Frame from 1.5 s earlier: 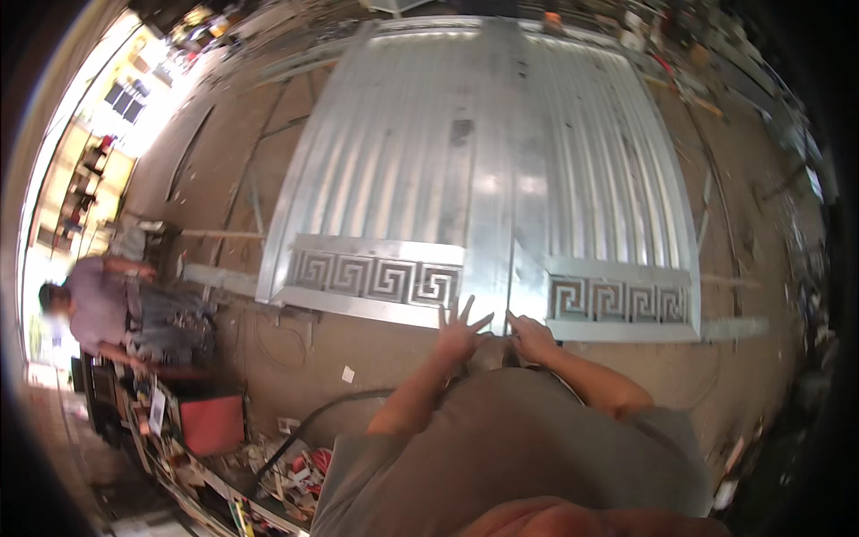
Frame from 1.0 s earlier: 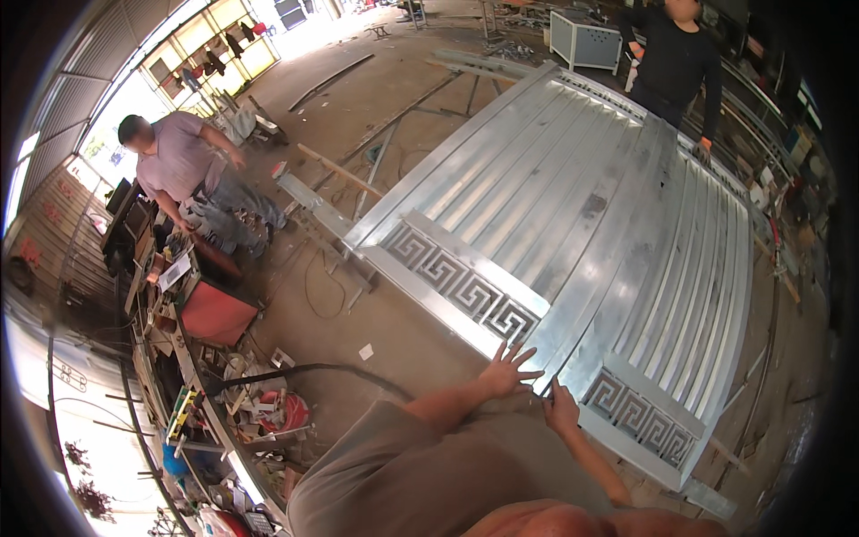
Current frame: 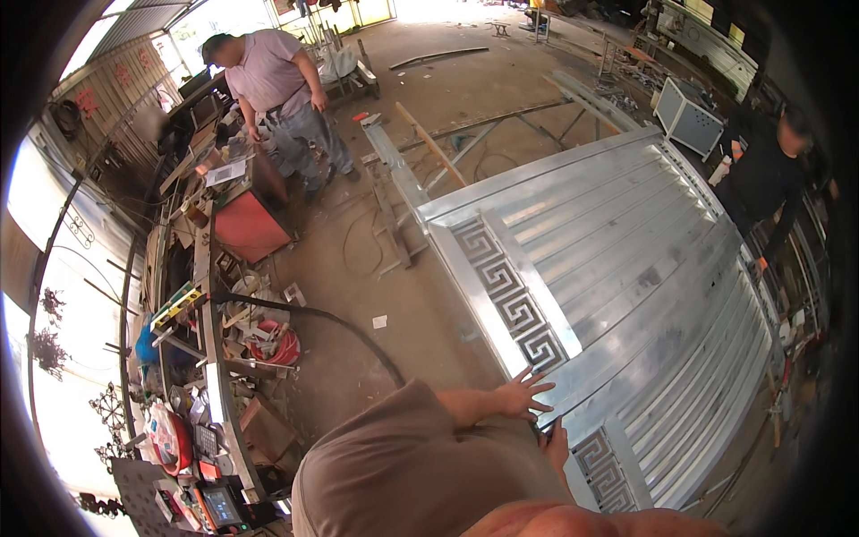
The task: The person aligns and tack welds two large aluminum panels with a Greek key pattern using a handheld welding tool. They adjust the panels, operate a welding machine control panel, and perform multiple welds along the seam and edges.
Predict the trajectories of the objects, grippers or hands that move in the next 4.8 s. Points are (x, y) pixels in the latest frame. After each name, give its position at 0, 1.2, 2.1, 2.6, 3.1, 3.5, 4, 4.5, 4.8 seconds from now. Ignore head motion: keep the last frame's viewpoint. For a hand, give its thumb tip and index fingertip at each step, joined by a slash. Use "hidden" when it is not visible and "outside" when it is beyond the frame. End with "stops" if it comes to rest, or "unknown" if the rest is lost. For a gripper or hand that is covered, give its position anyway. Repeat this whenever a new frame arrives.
small metal spacer: (546, 430) (550, 430) (541, 427) (539, 427) (542, 428) (543, 429) (548, 431) (493, 447) (453, 475)
right hand: (540, 436)/(561, 414) (542, 437)/(563, 416) (531, 437)/(553, 417) (531, 438)/(551, 418) (534, 438)/(555, 418) (535, 437)/(556, 417) (549, 430)/(553, 430) (487, 454)/(485, 449) (450, 487)/(443, 476)

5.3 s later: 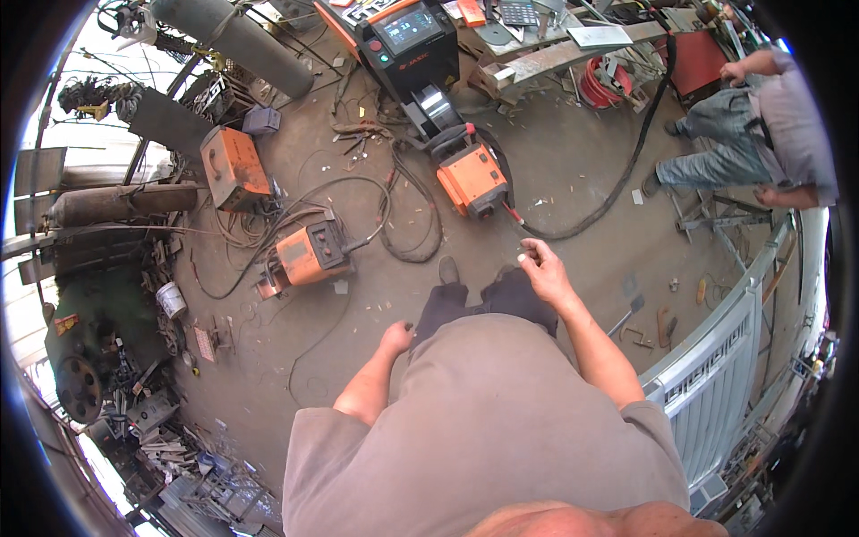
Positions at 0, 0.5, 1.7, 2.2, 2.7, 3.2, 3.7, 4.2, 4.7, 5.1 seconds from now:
left hand: (413, 334)/(410, 327) (439, 236)/(419, 223) (419, 188)/(401, 176) stops
right hand: (520, 259)/(523, 245) (480, 119)/(482, 113) (414, 51)/(413, 41) (404, 55)/(402, 44) (403, 56)/(401, 46) (413, 52)/(412, 43) stops

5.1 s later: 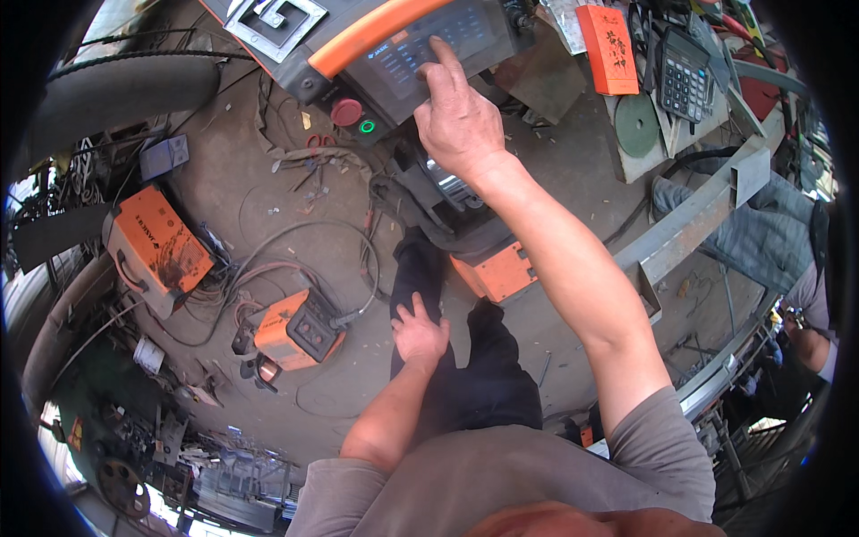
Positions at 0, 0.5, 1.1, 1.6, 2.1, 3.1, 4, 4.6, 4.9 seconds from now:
right hand: (428, 104)/(426, 72) (437, 110)/(436, 79) (439, 107)/(442, 76) (440, 111)/(444, 79) (439, 113)/(443, 81) (463, 93)/(468, 64) (451, 116)/(454, 87) (460, 107)/(464, 79) (465, 98)/(470, 71)

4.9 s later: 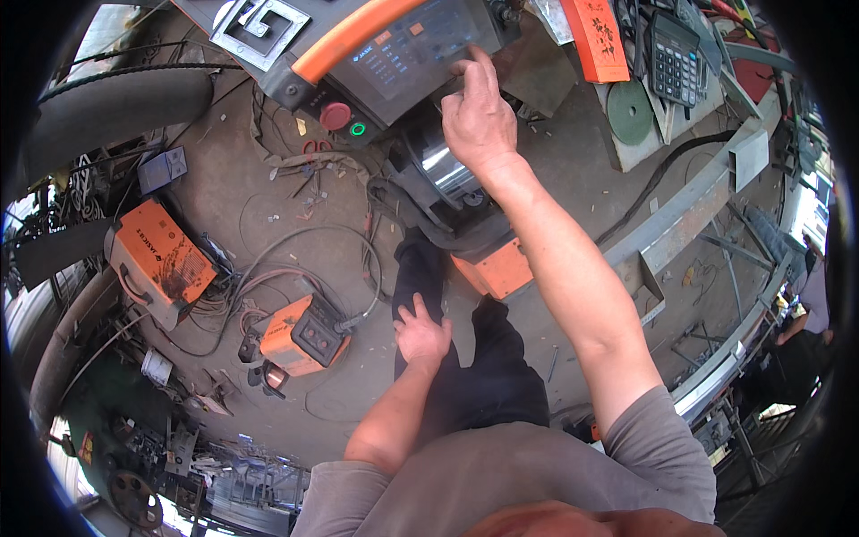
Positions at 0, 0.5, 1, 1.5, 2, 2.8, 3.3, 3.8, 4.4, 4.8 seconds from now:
left hand: (445, 322)/(412, 295) (445, 321)/(412, 295) (441, 316)/(409, 288) (412, 328)/(395, 298) (524, 355)/(527, 332) (632, 433)/(636, 437) (623, 422)/(617, 429) (622, 426)/(616, 435) stops
right hand: (454, 95)/(458, 68) (454, 85)/(460, 58) (445, 276)/(449, 269) (532, 390)/(515, 395) (542, 431)/(531, 425) (612, 434)/(612, 429) (611, 423)/(611, 416) (609, 426)/(611, 424) stops

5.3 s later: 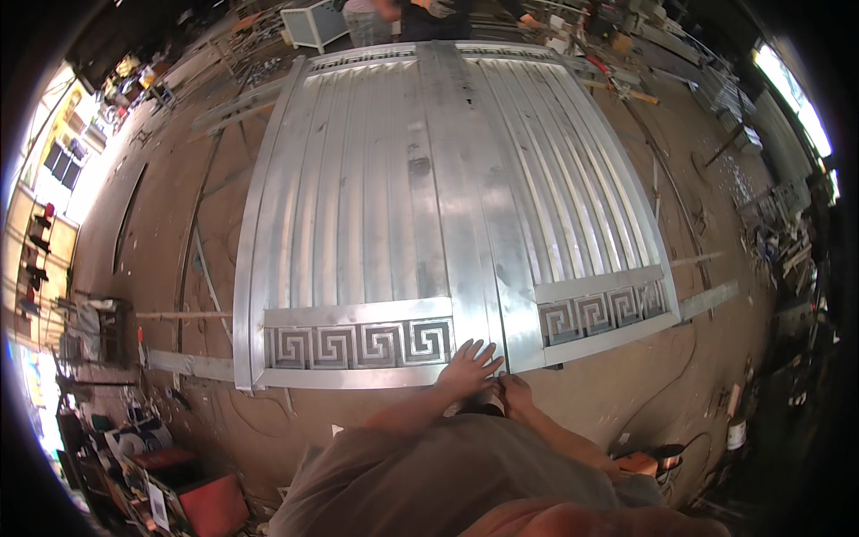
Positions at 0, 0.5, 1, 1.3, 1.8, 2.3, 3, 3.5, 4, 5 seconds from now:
right hand: (501, 374)/(497, 377) (497, 372)/(494, 382) (496, 375)/(493, 380) (493, 383)/(492, 381) (500, 378)/(496, 380) (501, 378)/(498, 381) (501, 377)/(499, 381) (502, 377)/(498, 381) (494, 394)/(497, 389) unknown

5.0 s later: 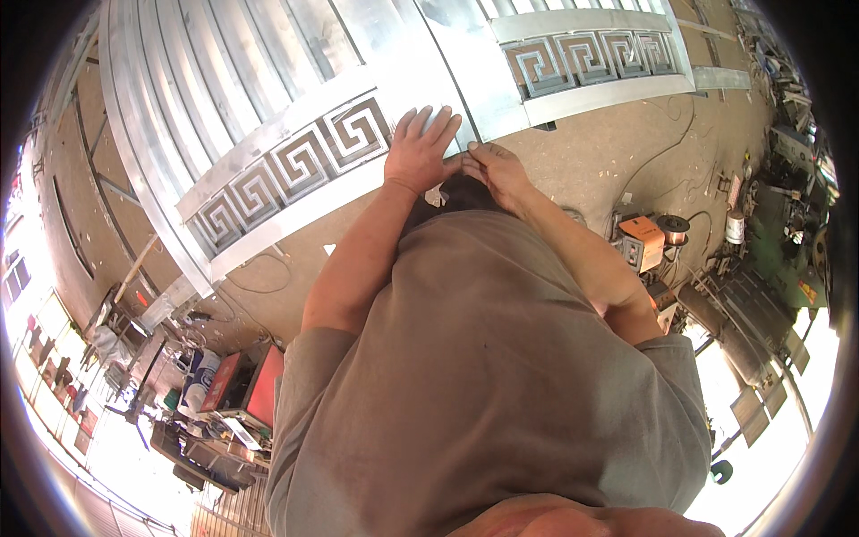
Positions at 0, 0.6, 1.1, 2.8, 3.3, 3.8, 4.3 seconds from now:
left hand: (460, 155)/(459, 118) (460, 155)/(459, 119) (460, 156)/(460, 119) (456, 157)/(454, 118) (459, 159)/(459, 120) (452, 158)/(447, 119) (443, 143)/(430, 117)

